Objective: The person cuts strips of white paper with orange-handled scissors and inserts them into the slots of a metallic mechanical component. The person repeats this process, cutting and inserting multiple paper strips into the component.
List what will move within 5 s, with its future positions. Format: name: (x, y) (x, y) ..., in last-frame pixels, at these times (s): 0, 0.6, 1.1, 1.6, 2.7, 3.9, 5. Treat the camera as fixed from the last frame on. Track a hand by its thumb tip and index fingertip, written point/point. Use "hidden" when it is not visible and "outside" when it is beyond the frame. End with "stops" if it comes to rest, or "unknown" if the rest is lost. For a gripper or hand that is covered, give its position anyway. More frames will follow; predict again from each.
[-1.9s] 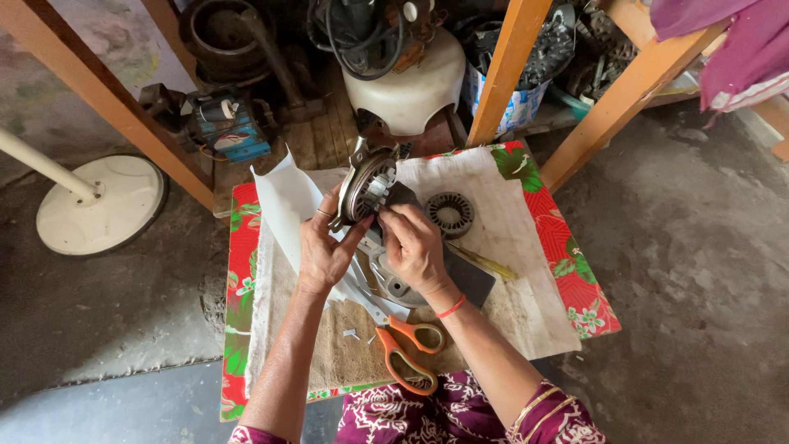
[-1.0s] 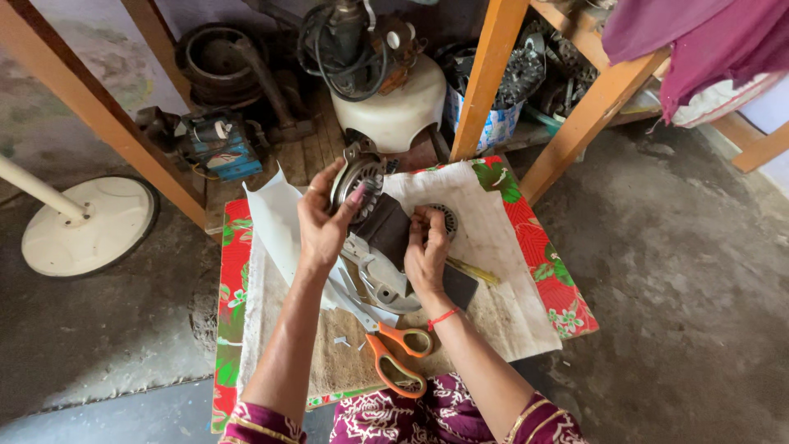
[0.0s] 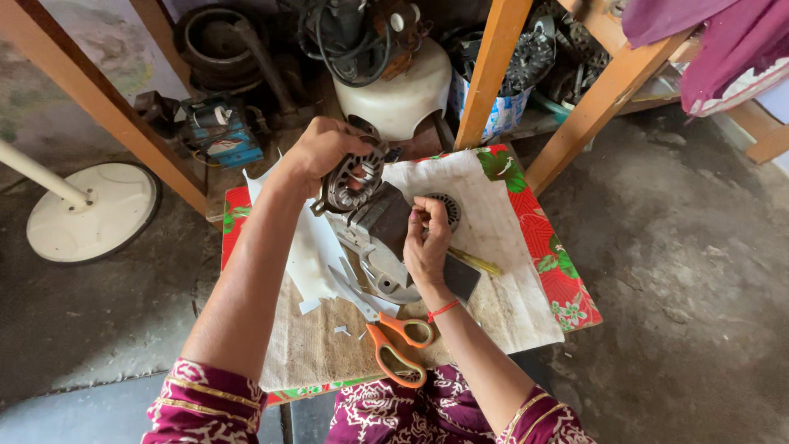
steel vise handle: hidden hidden hidden hidden (334, 176) (320, 228) (325, 215)
left hand: (370, 148)/(373, 148) (375, 162)/(381, 155) (372, 153)/(375, 150) (372, 151)/(373, 159) (322, 130)/(345, 148) (296, 255)/(303, 235) (323, 222)/(328, 215)
right hand: (415, 213)/(416, 201) (414, 211)/(416, 201) (390, 171)/(394, 136) (374, 174)/(378, 140) (367, 165)/(377, 135) (370, 162)/(379, 131) (364, 165)/(373, 133)

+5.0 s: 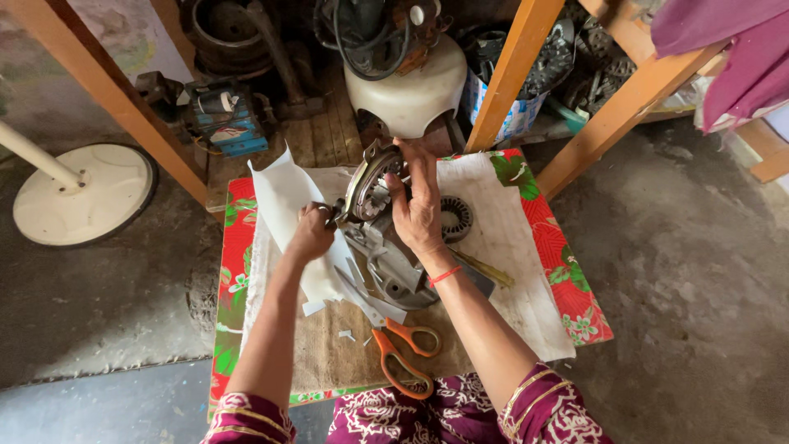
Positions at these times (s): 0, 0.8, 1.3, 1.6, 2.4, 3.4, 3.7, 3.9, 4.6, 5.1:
white paper strip: (316, 306) (316, 306) (316, 306) (316, 306) (316, 306) (316, 306) (316, 306) (311, 301) (333, 303) (359, 320)
left hand: (331, 223)/(336, 215) (372, 175)/(366, 186) (383, 160)/(371, 171) (362, 139)/(366, 173) (399, 238)/(334, 180) (284, 282)/(269, 275) (316, 312)/(292, 279) (318, 307)/(296, 295) (310, 307)/(300, 307) (341, 323)/(333, 320)
right hand: (386, 172)/(398, 138) (389, 170)/(399, 138) (389, 169)/(399, 139) (388, 170)/(400, 139) (412, 180)/(419, 154) (357, 326)/(360, 298) (367, 316)/(370, 287) (364, 317)/(370, 291) (374, 312)/(371, 295) (400, 314)/(385, 305)

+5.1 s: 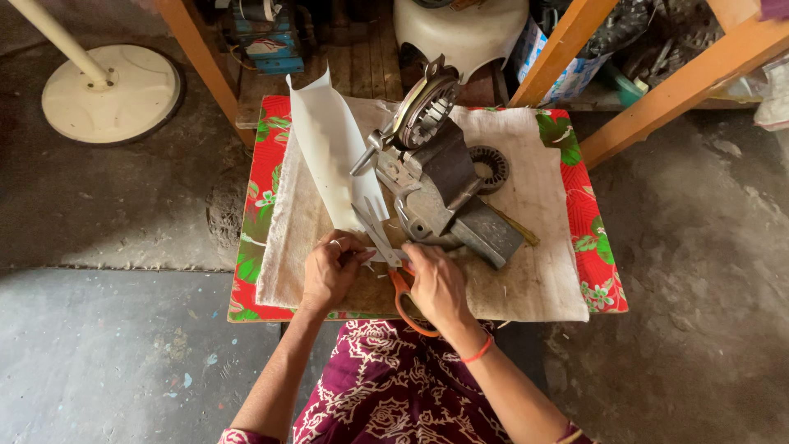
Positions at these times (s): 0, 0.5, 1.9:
white paper strip: (383, 255) (385, 255) (433, 200)
left hand: (368, 253)/(360, 250) (365, 250)/(360, 247) (393, 228)/(386, 214)
right hand: (424, 256)/(411, 245) (428, 248)/(420, 256) (407, 223)/(408, 215)

